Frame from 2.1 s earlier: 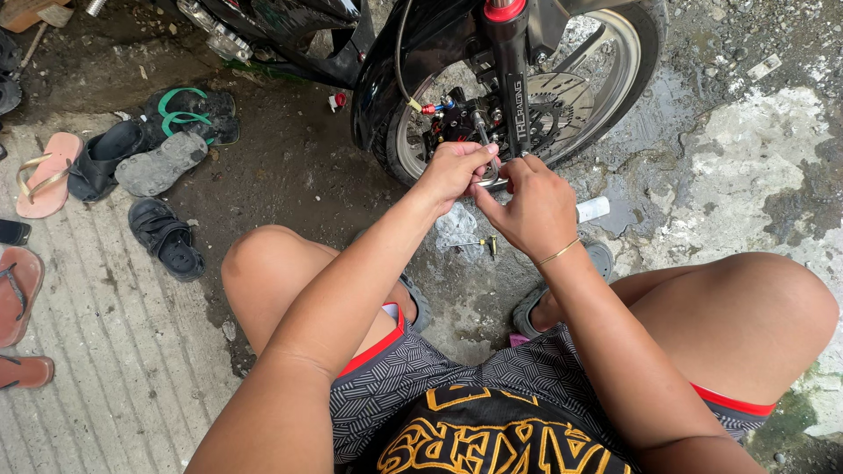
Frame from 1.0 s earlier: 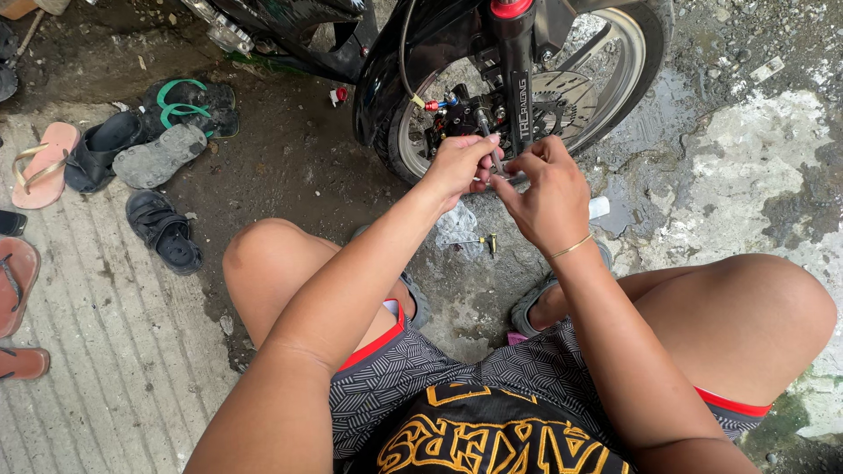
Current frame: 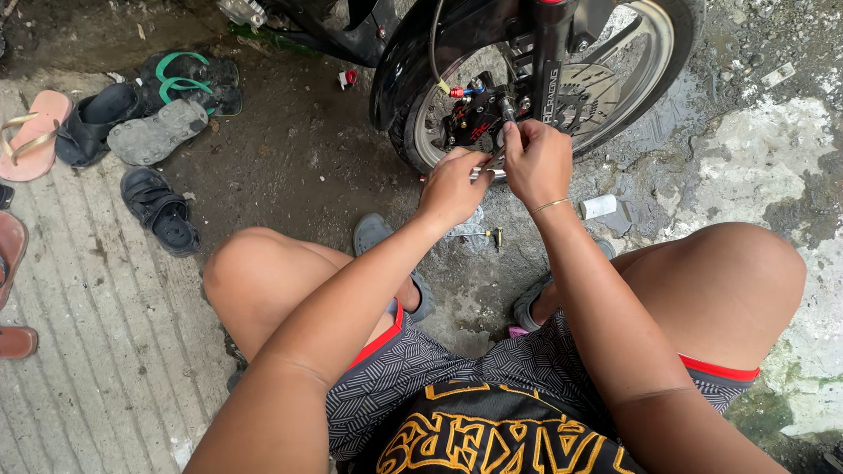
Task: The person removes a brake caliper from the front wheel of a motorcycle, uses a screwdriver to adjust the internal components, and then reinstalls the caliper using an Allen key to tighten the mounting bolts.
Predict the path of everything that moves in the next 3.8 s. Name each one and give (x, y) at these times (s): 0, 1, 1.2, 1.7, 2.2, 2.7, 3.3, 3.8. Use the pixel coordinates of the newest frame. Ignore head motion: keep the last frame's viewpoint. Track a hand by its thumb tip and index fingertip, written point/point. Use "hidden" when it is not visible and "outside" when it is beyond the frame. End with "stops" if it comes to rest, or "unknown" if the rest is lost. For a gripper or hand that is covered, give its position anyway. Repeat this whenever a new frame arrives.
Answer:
silver metal socket wrench: (502, 153) (496, 123) (494, 123) (491, 127) (502, 140) stops
left hand: (490, 172)/(487, 160) (474, 120)/(471, 117) (474, 121)/(470, 117) (470, 129)/(469, 125) (476, 159)/(475, 158) (499, 169)/(503, 161) (498, 165)/(503, 155) (482, 158)/(476, 159)
right hand: (508, 122)/(514, 145) (509, 108)/(501, 128) (510, 110)/(504, 129) (513, 118)/(500, 136) (499, 126)/(497, 151) (505, 131)/(514, 145) (504, 130)/(510, 142) (505, 121)/(498, 142)

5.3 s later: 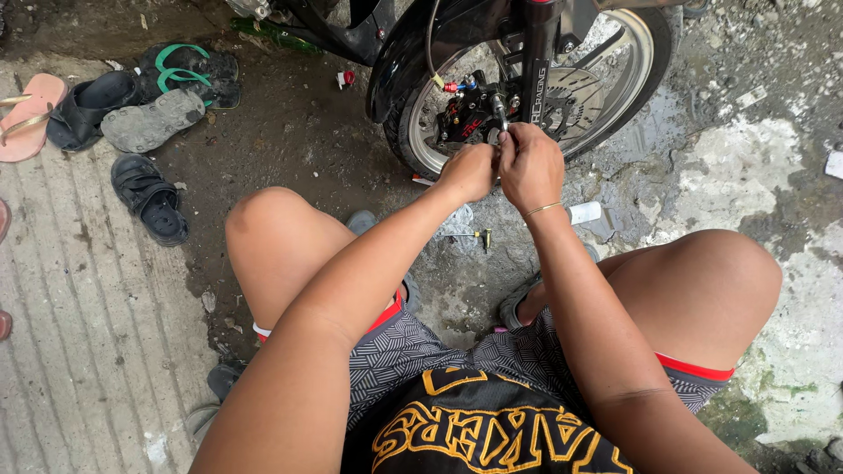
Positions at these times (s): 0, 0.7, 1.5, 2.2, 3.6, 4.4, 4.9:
silver metal socket wrench: (501, 140) (506, 130) (501, 131) (501, 130) (493, 122) (528, 94) (528, 120)
left hand: (493, 166)/(496, 165) (501, 171)/(497, 170) (515, 174)/(514, 161) (519, 164)/(518, 157) (480, 105)/(470, 111) (482, 104)/(495, 117) (500, 111)/(503, 131)
right hand: (505, 134)/(508, 134) (512, 133)/(517, 138) (506, 136)/(514, 144) (504, 134)/(513, 139) (507, 122)/(493, 140) (517, 104)/(527, 110) (528, 117)/(526, 128)

